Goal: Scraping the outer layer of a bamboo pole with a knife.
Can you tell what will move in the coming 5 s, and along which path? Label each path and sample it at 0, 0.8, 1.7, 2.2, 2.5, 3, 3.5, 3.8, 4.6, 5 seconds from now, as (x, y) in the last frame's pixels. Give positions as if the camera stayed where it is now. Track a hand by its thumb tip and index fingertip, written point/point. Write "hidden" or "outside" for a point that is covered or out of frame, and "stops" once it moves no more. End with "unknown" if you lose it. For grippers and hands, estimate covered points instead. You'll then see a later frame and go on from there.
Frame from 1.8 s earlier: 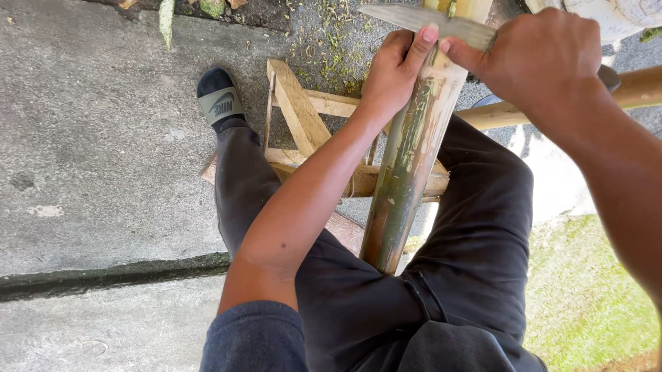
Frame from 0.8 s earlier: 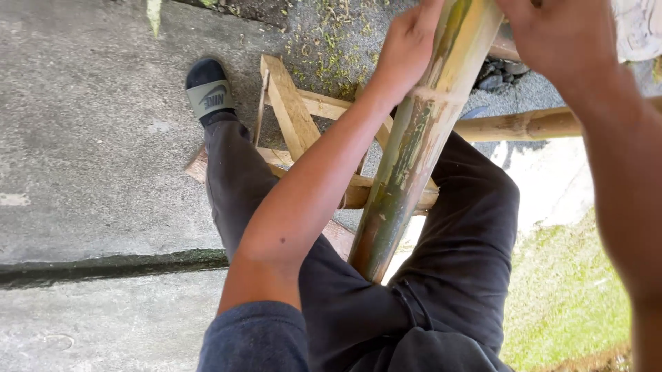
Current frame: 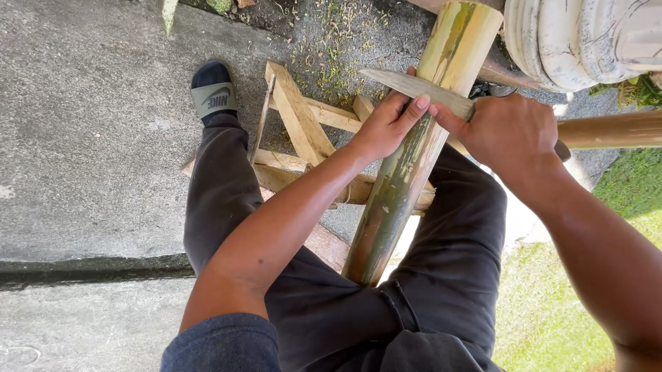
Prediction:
large knife with dark handle: (455, 104) (456, 102) (459, 101) (461, 88) (461, 92) (469, 53) (462, 77) (464, 66) (462, 63) (462, 52)
left hand: (424, 102)/(429, 91) (422, 96)/(431, 102) (428, 98)/(433, 88) (428, 86)/(438, 93) (429, 89)/(435, 94) (438, 54)/(446, 66) (431, 77)/(439, 88) (433, 67)/(443, 82) (428, 64)/(440, 72) (428, 52)/(437, 52)
right hand: (434, 117)/(487, 138) (435, 114)/(493, 140) (439, 112)/(497, 137) (437, 104)/(496, 124) (439, 107)/(498, 130) (447, 72)/(509, 102) (441, 95)/(498, 121) (445, 86)/(500, 111) (440, 80)/(499, 104) (440, 68)/(500, 100)

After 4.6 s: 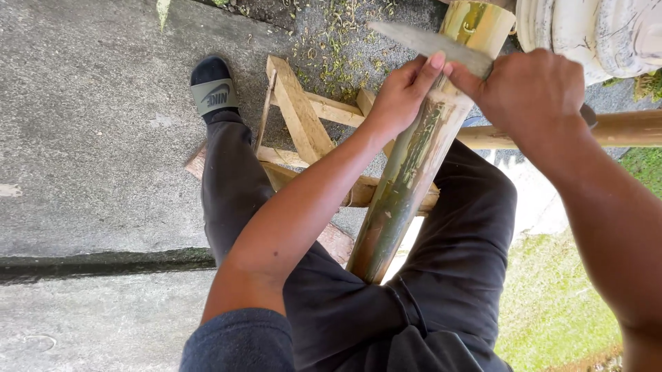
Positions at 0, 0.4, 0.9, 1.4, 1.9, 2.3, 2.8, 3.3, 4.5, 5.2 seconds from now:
large knife with dark handle: (473, 60) (474, 48) (478, 34) (488, 17) (501, 44) (509, 60) (479, 78) (473, 80) (469, 93) (404, 136)
short green partly scraped bamboo pole: (424, 143) (418, 144) (416, 143) (414, 140) (412, 137) (413, 149) (407, 163) (411, 167) (393, 161) (387, 162)
left hand: (438, 61)/(448, 69) (438, 49)/(446, 48) (441, 30)/(451, 36) (446, 19)/(447, 43) (444, 16)/(449, 16) (450, 91)/(427, 60) (418, 62)/(403, 42) (426, 57)/(394, 20) (431, 112)/(422, 107) (441, 111)/(468, 65)
right hand: (450, 77)/(510, 103) (451, 65)/(512, 99) (453, 50)/(510, 72) (455, 42)/(506, 68) (468, 19)/(510, 51) (489, 86)/(476, 122) (449, 98)/(452, 119) (452, 90)/(449, 111) (455, 92)/(452, 112) (408, 156)/(402, 156)

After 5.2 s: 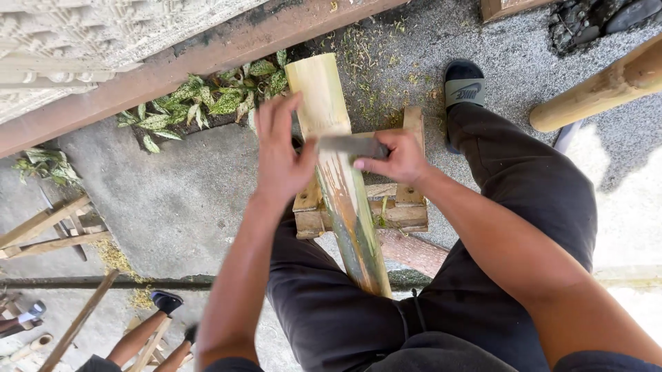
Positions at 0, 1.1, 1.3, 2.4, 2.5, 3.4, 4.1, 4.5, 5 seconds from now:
large knife with dark handle: (357, 147) (365, 132) (357, 152) (355, 149) (355, 149) (351, 148) (351, 146) (363, 142) (357, 149)
short green partly scraped bamboo pole: (339, 178) (346, 179) (343, 177) (343, 174) (343, 174) (345, 173) (349, 171) stops
left hand: (312, 138)/(298, 101) (375, 158)/(301, 116) (370, 158)/(299, 117) (367, 156)/(305, 118) (368, 156)/(305, 117) (371, 159)/(304, 117) (371, 154)/(306, 118) (374, 158)/(309, 119) (376, 155)/(312, 117)
right hand: (358, 165)/(381, 158) (374, 140)/(379, 163) (359, 160)/(382, 166) (357, 160)/(377, 164) (358, 160)/(376, 165) (361, 160)/(367, 172) (360, 159)/(370, 178) (374, 152)/(381, 174) (365, 162)/(377, 175)

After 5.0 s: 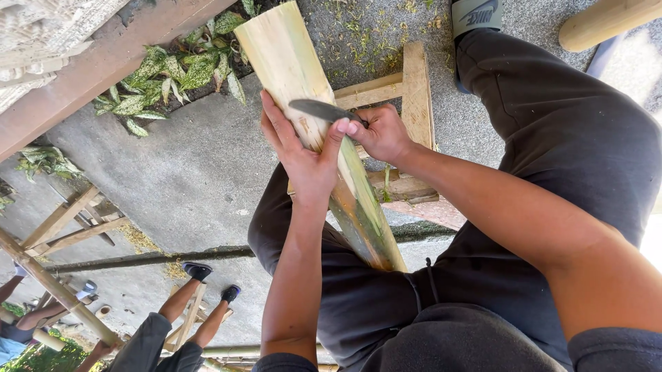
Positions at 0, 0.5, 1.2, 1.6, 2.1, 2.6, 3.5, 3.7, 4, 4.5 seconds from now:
large knife with dark handle: (333, 114) (323, 96) outside (382, 7) outside outside outside outside (326, 22) (332, 19)
short green partly scraped bamboo pole: (324, 145) (319, 142) (298, 151) (307, 103) (336, 71) (304, 108) (335, 95) (317, 106) (297, 106) (302, 100)
left hand: (348, 123)/(261, 93) (340, 113)/(253, 95) (387, 206)/(389, 195) (306, 109)/(299, 78) (323, 72)/(341, 36) (321, 111)/(306, 85) (312, 93)/(297, 53) (290, 75)/(260, 13) (270, 75)/(246, 3) (291, 68)/(251, 10)
right hand: (343, 128)/(364, 137) (342, 120)/(351, 142) (368, 4)/(382, 48) outside/(382, 18) outside/(397, 0) outside outside (332, 14)/(415, 1) (315, 62)/(383, 15) (319, 65)/(386, 13)

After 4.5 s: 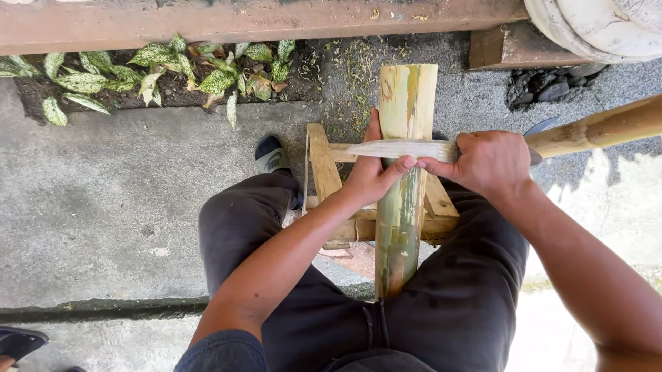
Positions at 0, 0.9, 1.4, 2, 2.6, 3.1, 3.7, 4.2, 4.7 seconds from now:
large knife with dark handle: (440, 151) (444, 137) (448, 121) (444, 77) (445, 154) (444, 139) (443, 90) (444, 129) (443, 81)
left hand: (413, 164)/(371, 112) (422, 145)/(394, 104) (422, 129)/(392, 97) (413, 86)/(403, 86) (416, 166)/(371, 110) (415, 148)/(389, 110) (415, 93)/(399, 92) (416, 132)/(381, 94) (417, 83)/(405, 83)
right hand: (420, 168)/(471, 164) (423, 154)/(477, 152) (425, 141)/(482, 142) (426, 99)/(480, 107) (427, 169)/(480, 171) (424, 153)/(477, 155) (427, 109)/(478, 116) (426, 141)/(477, 148) (426, 98)/(475, 111)

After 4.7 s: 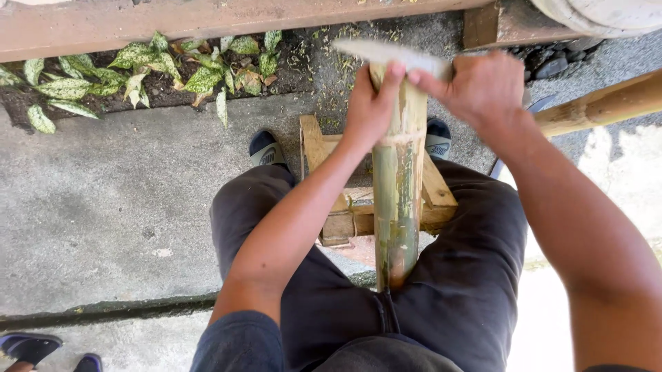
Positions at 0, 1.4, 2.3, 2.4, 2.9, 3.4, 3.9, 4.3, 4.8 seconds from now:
large knife with dark handle: (429, 64) (421, 156) (423, 152) (423, 150) (425, 142) (426, 131) (425, 128) (426, 92) (426, 147)
left hand: (400, 68)/(391, 68) (396, 173)/(360, 105) (398, 167)/(360, 104) (398, 165)/(360, 104) (402, 155)/(365, 99) (400, 142)/(366, 97) (401, 139)/(367, 94) (392, 106)/(394, 98) (398, 161)/(364, 102)
right hand: (412, 83)/(465, 93) (397, 174)/(451, 164) (399, 170)/(455, 165) (399, 169)/(455, 163) (401, 164)/(459, 158) (399, 153)/(461, 149) (400, 150)/(463, 148) (404, 116)/(461, 116) (401, 167)/(461, 163)

